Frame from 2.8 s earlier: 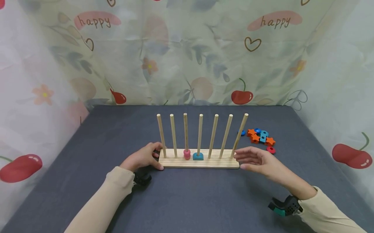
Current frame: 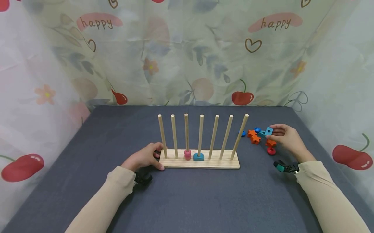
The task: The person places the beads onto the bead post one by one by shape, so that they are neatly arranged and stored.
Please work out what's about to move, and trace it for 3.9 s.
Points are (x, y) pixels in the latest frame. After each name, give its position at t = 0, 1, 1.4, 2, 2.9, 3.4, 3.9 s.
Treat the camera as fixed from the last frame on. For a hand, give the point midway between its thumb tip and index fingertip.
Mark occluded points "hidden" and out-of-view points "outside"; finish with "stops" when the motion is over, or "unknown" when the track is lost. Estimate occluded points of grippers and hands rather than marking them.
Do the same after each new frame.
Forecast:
light blue arch-shaped bead: (269, 131) (263, 116) (260, 114) (244, 113) (213, 108) (207, 112) (203, 112)
right hand: (264, 131) (260, 117) (257, 114) (244, 110) (214, 110) (205, 112) (202, 113)

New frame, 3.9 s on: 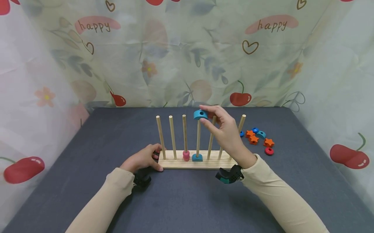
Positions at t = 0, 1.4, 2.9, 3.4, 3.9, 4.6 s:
light blue arch-shaped bead: (200, 115) (199, 138) (198, 155) stops
right hand: (200, 115) (199, 134) (198, 152) (206, 158) (228, 163) (257, 135)

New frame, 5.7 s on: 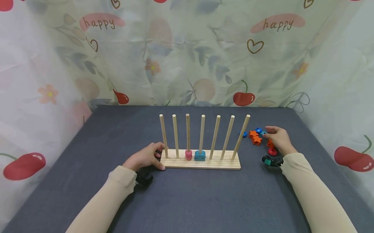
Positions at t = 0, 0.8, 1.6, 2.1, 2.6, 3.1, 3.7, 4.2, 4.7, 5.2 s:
light blue arch-shaped bead: (264, 134) (265, 134) (264, 113) (257, 101) (230, 102) (208, 107) (203, 115) (202, 124) (201, 145) (200, 152)
right hand: (261, 131) (261, 133) (260, 111) (257, 101) (229, 103) (208, 108) (204, 113) (204, 121) (201, 142) (201, 149)

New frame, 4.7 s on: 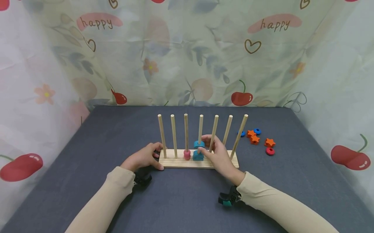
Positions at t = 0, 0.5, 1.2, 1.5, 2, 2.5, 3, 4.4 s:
red round bead: (270, 151) (270, 151) (270, 151) (270, 151) (270, 151) (270, 151) (270, 151) (266, 143)
right hand: (200, 142) (199, 148) (200, 151) (205, 154) (215, 163) (246, 149) (271, 139) (260, 140)

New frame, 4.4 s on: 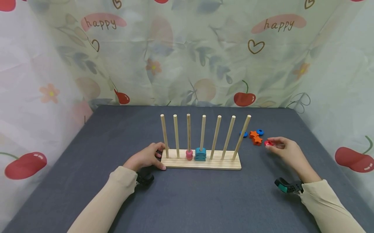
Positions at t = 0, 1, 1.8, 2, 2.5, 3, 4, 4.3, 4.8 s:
red round bead: (269, 144) (252, 116) (226, 116) (223, 115) (220, 115) (219, 120) (213, 148) (212, 153) (211, 155)
right hand: (262, 141) (249, 117) (224, 117) (221, 116) (218, 115) (220, 118) (213, 144) (212, 150) (212, 152)

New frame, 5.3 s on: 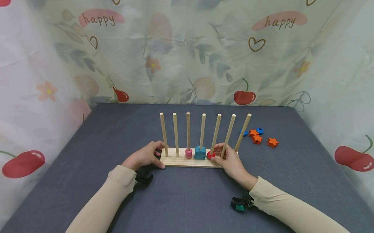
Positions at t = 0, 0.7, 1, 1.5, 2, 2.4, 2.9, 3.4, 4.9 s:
dark blue round bead: (260, 131) (260, 131) (260, 131) (260, 131) (260, 131) (260, 131) (260, 131) (260, 131) (261, 117)
right hand: (212, 152) (212, 152) (214, 153) (227, 159) (246, 142) (258, 125) (259, 127) (257, 130) (257, 115)

